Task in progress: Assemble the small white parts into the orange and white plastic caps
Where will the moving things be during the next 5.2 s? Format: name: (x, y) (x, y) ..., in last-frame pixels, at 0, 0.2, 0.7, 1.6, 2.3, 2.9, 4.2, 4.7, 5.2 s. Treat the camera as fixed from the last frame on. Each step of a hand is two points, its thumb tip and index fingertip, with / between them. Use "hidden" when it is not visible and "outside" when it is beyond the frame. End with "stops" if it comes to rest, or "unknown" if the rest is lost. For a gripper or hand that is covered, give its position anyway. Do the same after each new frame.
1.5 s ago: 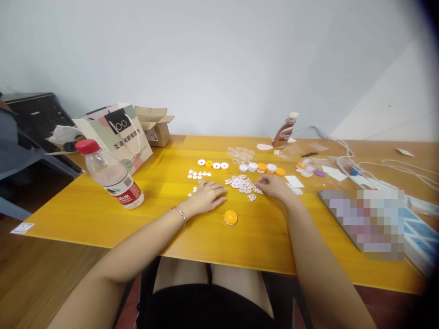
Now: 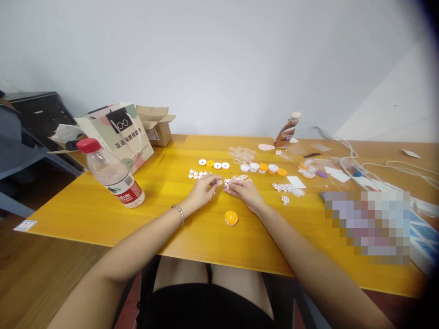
left hand: (219, 184)/(224, 181) (219, 184)/(224, 179) (222, 185)/(225, 181) (221, 184)/(224, 180) (223, 183)/(222, 183) (223, 183)/(222, 183) (230, 203)/(240, 200) (231, 207)/(235, 207) (233, 212)/(230, 204)
right hand: (227, 185)/(228, 184) (227, 185)/(226, 185) (226, 186)/(223, 186) (225, 188)/(223, 185) (224, 189)/(222, 185) (224, 188)/(223, 187) (241, 173)/(244, 172) (230, 179)/(232, 175) (235, 176)/(238, 172)

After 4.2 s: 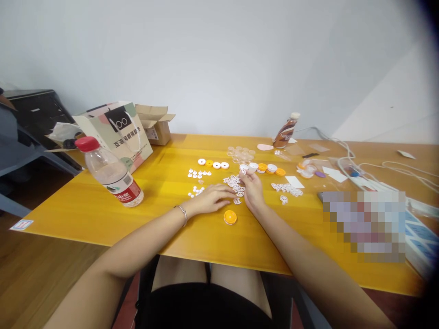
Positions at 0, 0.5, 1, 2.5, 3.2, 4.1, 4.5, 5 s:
small white patterned piece: hidden hidden (236, 173) (224, 184) stops
left hand: (229, 202)/(239, 199) (230, 206)/(234, 206) (231, 211)/(229, 204) (222, 185)/(224, 181) (221, 184)/(224, 182) (223, 183)/(222, 179) (222, 182)/(222, 177) (223, 185)/(225, 182)
right hand: (240, 172)/(243, 172) (229, 179)/(231, 175) (235, 175)/(237, 172) (226, 183)/(226, 180) (225, 183)/(225, 181) (224, 186)/(225, 181) (226, 184)/(226, 179) (232, 224)/(229, 211)

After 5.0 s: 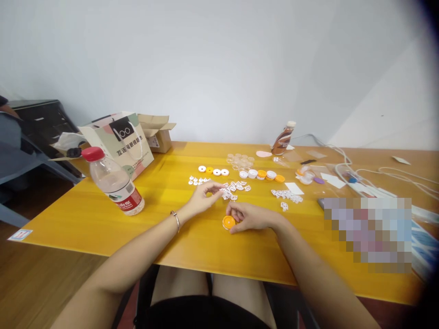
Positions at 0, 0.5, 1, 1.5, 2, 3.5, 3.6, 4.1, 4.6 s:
orange plastic cap: (228, 222) (229, 211) (229, 210) (229, 211) (228, 198) (228, 195) (229, 195) (231, 199) (228, 204)
small white patterned piece: (224, 190) (228, 203) (228, 205) (229, 205) (228, 192) (228, 189) (229, 189) (229, 194) (228, 198)
left hand: (223, 192)/(225, 189) (228, 205)/(233, 202) (228, 206)/(233, 204) (229, 207)/(233, 206) (223, 180)/(225, 177) (224, 184)/(226, 176) (224, 185)/(227, 177) (229, 195)/(232, 185) (227, 195)/(230, 191)
right hand: (233, 232)/(230, 219) (230, 216)/(230, 208) (230, 215)/(230, 208) (228, 216)/(229, 208) (228, 202)/(226, 194) (229, 199)/(223, 189) (229, 199)/(223, 189) (228, 202)/(225, 198) (226, 205)/(223, 204)

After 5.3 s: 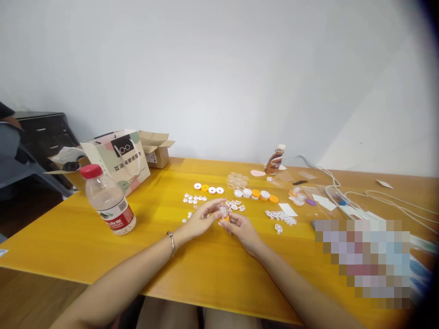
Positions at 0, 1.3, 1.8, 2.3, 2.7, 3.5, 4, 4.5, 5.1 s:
orange plastic cap: (224, 219) (220, 226) (220, 228) (220, 230) (220, 231) (223, 230) (221, 228) (223, 229) (223, 232)
small white patterned piece: (224, 213) (219, 219) (218, 221) (217, 223) hidden hidden (221, 221) stops
left hand: (221, 213)/(225, 202) (217, 220)/(224, 213) (217, 223)/(220, 215) (216, 225)/(222, 220) (218, 223)/(224, 223) (225, 225)/(219, 223) (220, 218)/(221, 212) (219, 223)/(225, 215) (222, 227)/(222, 225)
right hand: (221, 221)/(217, 217) (217, 230)/(213, 226) (216, 232)/(213, 228) (218, 232)/(214, 229) (219, 234)/(217, 235) (221, 234)/(218, 232) (220, 230)/(216, 227) (219, 233)/(218, 232) (220, 237)/(221, 238)

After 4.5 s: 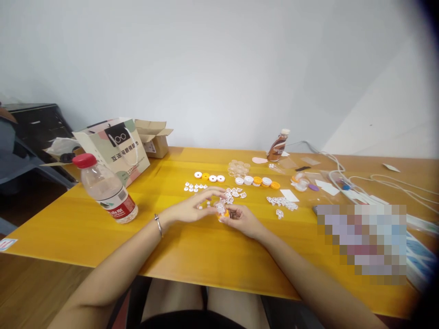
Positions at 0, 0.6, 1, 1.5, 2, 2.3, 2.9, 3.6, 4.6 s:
left hand: (219, 210)/(226, 202) (223, 214)/(223, 211) (228, 218)/(232, 200) (230, 249)/(242, 224) (231, 257)/(244, 232) (229, 239)/(240, 217) (186, 189)/(186, 186) (223, 222)/(223, 222) (185, 196)/(188, 195)

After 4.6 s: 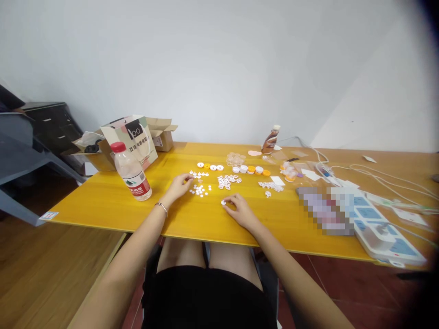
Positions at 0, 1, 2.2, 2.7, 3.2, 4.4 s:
white round cap with hole: (200, 164) (200, 164) (222, 210) (222, 211) (222, 212) (220, 208)
small white round plug: (223, 202) (213, 206) hidden hidden hidden hidden
left hand: (192, 180)/(194, 180) (203, 166)/(203, 161) (227, 217)/(229, 208) (212, 201)/(214, 197) (198, 178)/(199, 179) (197, 180)/(198, 180)
right hand: (225, 205)/(223, 202) (215, 223)/(210, 209) (232, 231)/(225, 222) (227, 229)/(222, 213) (223, 232)/(218, 214) (220, 231)/(217, 210)

